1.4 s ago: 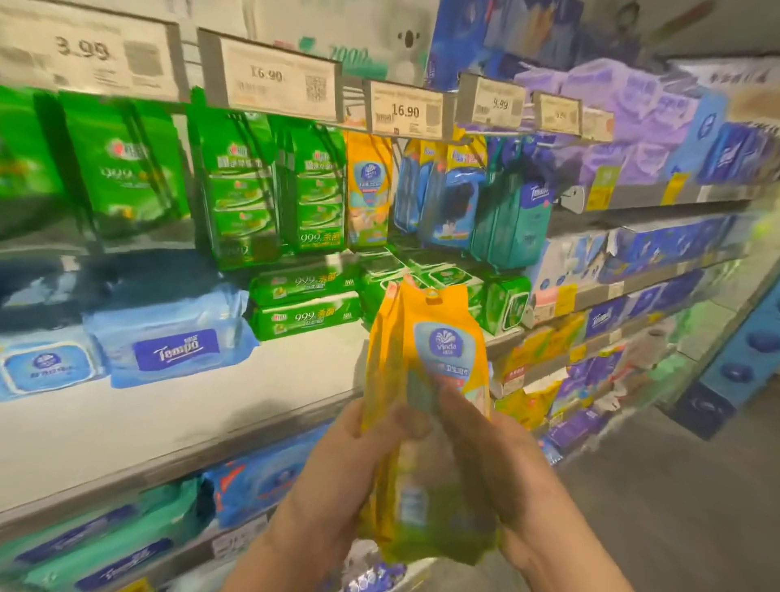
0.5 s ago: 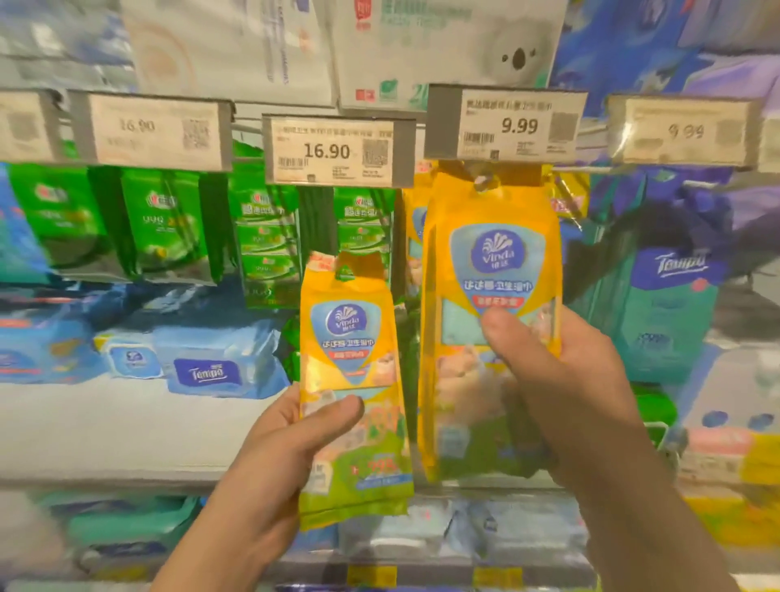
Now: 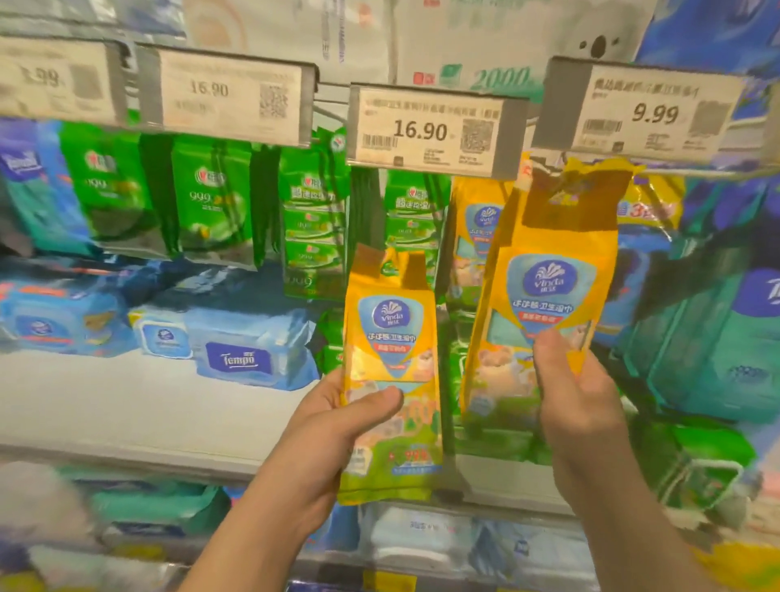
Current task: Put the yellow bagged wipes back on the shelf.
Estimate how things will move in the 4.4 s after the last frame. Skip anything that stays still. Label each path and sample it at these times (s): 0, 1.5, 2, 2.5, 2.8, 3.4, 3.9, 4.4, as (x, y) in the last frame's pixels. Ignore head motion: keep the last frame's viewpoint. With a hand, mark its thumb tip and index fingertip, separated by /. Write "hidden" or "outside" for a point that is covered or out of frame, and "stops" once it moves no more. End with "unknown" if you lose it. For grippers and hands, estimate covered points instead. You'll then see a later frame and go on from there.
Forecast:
yellow Vinda wipes pack: (540, 308) (493, 223) (493, 223) (493, 223) (493, 223) hidden hidden hidden
yellow Vinda wipes pack: (391, 376) (432, 343) (473, 332) (523, 318) (556, 308) (492, 257) (469, 251) (467, 257)
left hand: (413, 411)/(405, 375) (443, 361)/(447, 342) unknown
right hand: (539, 324)/(519, 326) (479, 364)/(457, 366) unknown

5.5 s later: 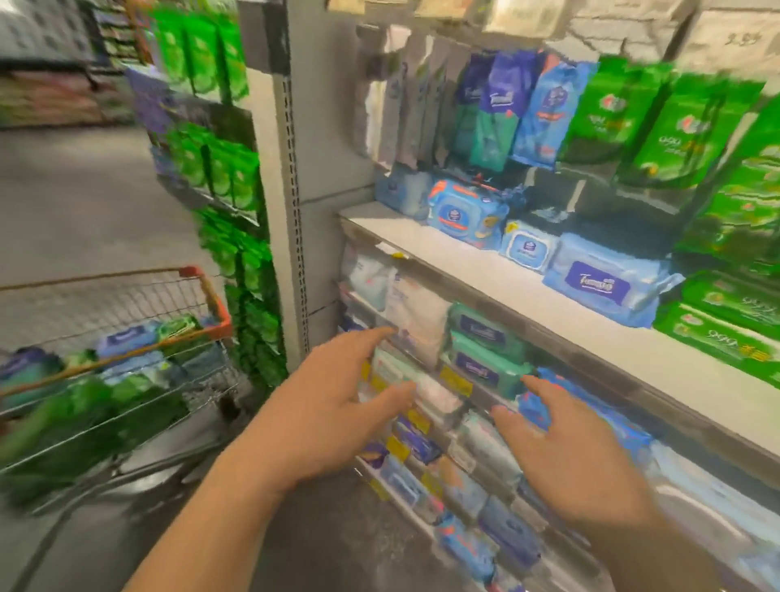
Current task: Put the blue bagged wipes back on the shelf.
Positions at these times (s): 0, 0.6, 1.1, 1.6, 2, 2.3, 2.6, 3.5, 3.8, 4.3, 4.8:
blue and teal Tempo wipes pack: (27, 370) (27, 370) (27, 370) (27, 370) (27, 370) (27, 370) (27, 370) (23, 370) (11, 335) outside (5, 211)
left hand: (407, 379)/(388, 315) (65, 350)/(51, 306) (1, 326)/outside outside outside outside outside (11, 360)/(35, 372) outside/(22, 335) outside outside/(13, 203)
right hand: (487, 400)/(514, 367) (142, 346)/(184, 311) (86, 308)/(116, 288) (64, 258)/(85, 248) (18, 271)/(46, 262) outside/(15, 268) (8, 306)/(36, 304) (0, 362)/(32, 379) outside/(18, 343) outside outside

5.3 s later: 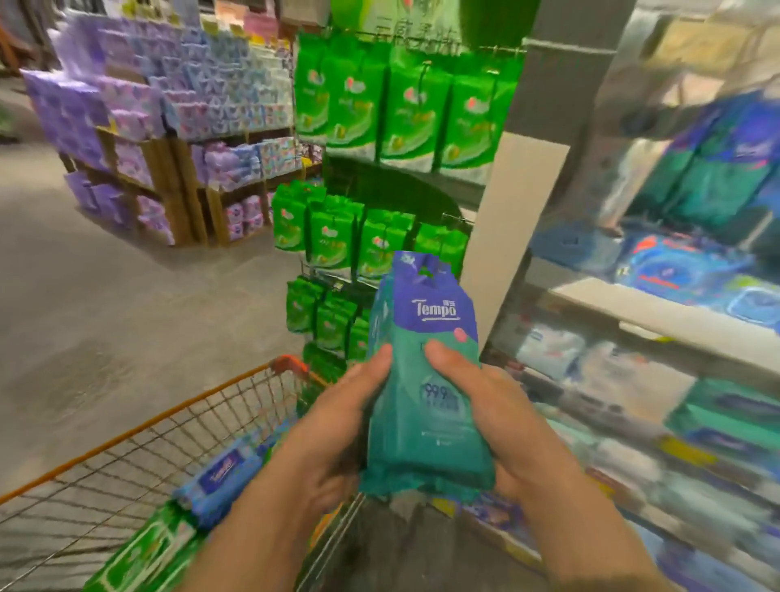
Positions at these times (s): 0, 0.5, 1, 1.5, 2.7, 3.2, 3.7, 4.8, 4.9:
blue and teal Tempo wipes pack: (430, 376) (750, 403) outside outside outside (763, 167) (766, 164) outside outside
blue and teal Tempo wipes pack: hidden (713, 384) outside (735, 249) (726, 213) (715, 214) (725, 220) outside outside
left hand: (402, 352)/(429, 358) (729, 384)/(697, 376) outside (734, 261)/(730, 249) (723, 228)/(709, 216) (708, 232)/(706, 216) (718, 237)/(709, 222) outside outside
right hand: (418, 355)/(395, 355) (749, 376)/(687, 369) outside outside outside/(774, 213) (753, 185)/(740, 200) (765, 205)/(750, 223) outside outside

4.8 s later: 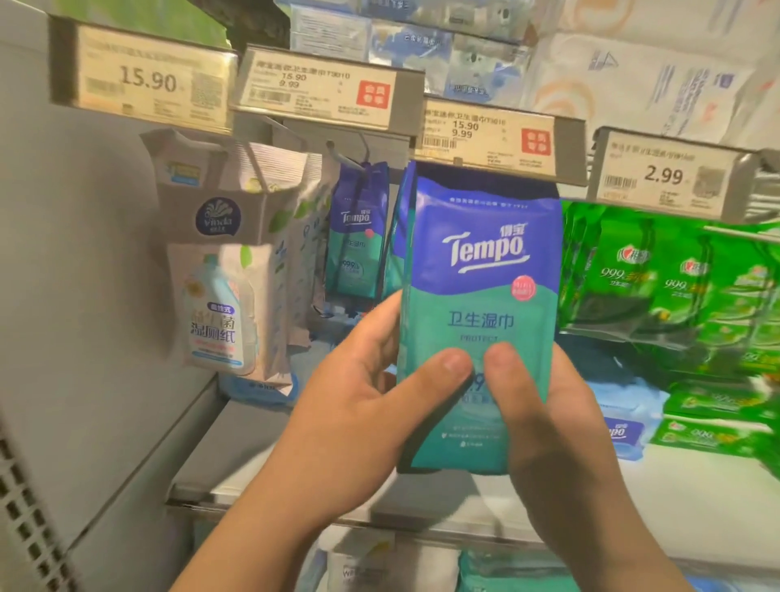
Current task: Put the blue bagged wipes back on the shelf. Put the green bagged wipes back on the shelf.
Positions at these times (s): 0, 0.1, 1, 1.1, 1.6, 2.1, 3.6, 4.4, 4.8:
blue and teal Tempo wipes pack: (475, 320) (472, 311) (438, 268) (435, 264) (436, 260) (425, 264) (425, 264) hidden hidden
left hand: (466, 362)/(465, 307) (463, 349)/(468, 302) (416, 328)/(417, 323) (414, 317)/(416, 315) (420, 305)/(416, 309) (389, 359)/(375, 342) outside unknown
right hand: (485, 358)/(465, 331) (484, 342)/(460, 325) (438, 321)/(424, 326) (435, 313)/(422, 322) (439, 303)/(428, 311) (435, 355)/(439, 357) outside unknown

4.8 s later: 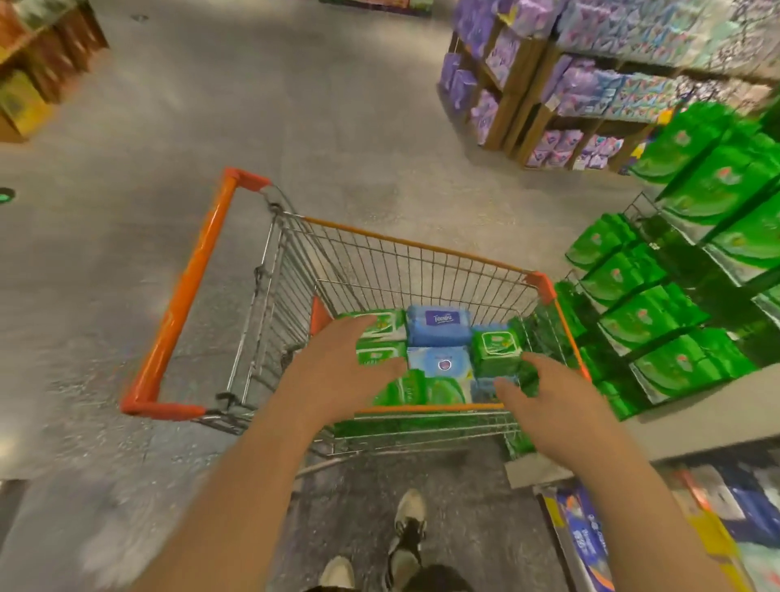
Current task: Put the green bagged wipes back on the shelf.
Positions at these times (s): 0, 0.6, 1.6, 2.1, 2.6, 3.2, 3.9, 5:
green mini wipes hanging pack: (396, 391) (396, 391) (396, 391) (364, 392) (368, 356) (394, 253) (444, 232) hidden
left hand: (407, 360)/(380, 317) (403, 326)/(374, 310) (380, 398)/(367, 373) (379, 419)/(324, 400) (368, 365)/(366, 370) (394, 256)/(378, 264) (461, 224)/(450, 214) unknown
right hand: (492, 376)/(523, 350) (446, 312)/(454, 300) (390, 368)/(409, 370) (356, 386)/(376, 393) (363, 355)/(378, 359) (397, 285)/(385, 286) (435, 248)/(437, 254) unknown

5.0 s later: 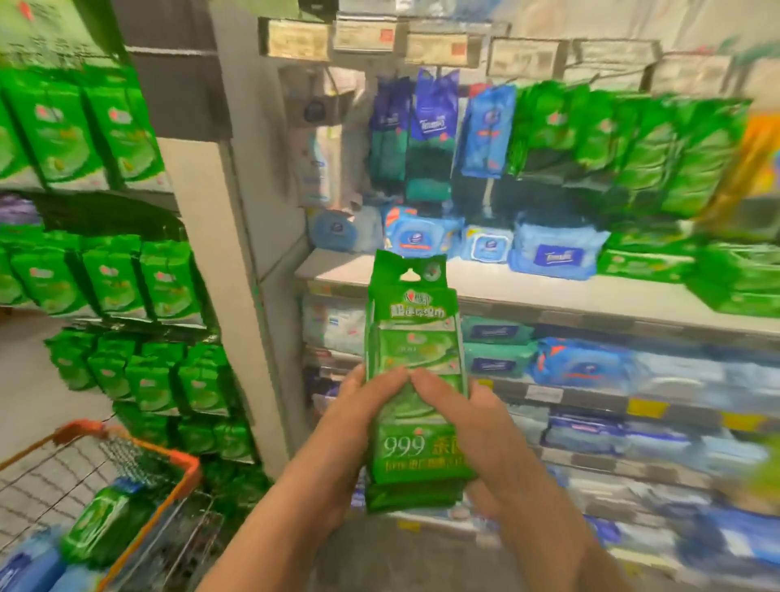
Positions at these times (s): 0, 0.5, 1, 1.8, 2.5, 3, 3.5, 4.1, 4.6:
green mini wipes hanging pack: hidden (568, 325) (623, 265) outside outside (779, 180) (728, 170) (721, 165) outside
green mini wipes hanging pack: hidden hidden (570, 278) (710, 246) (681, 230) (686, 221) (694, 213) (705, 217) (730, 213)

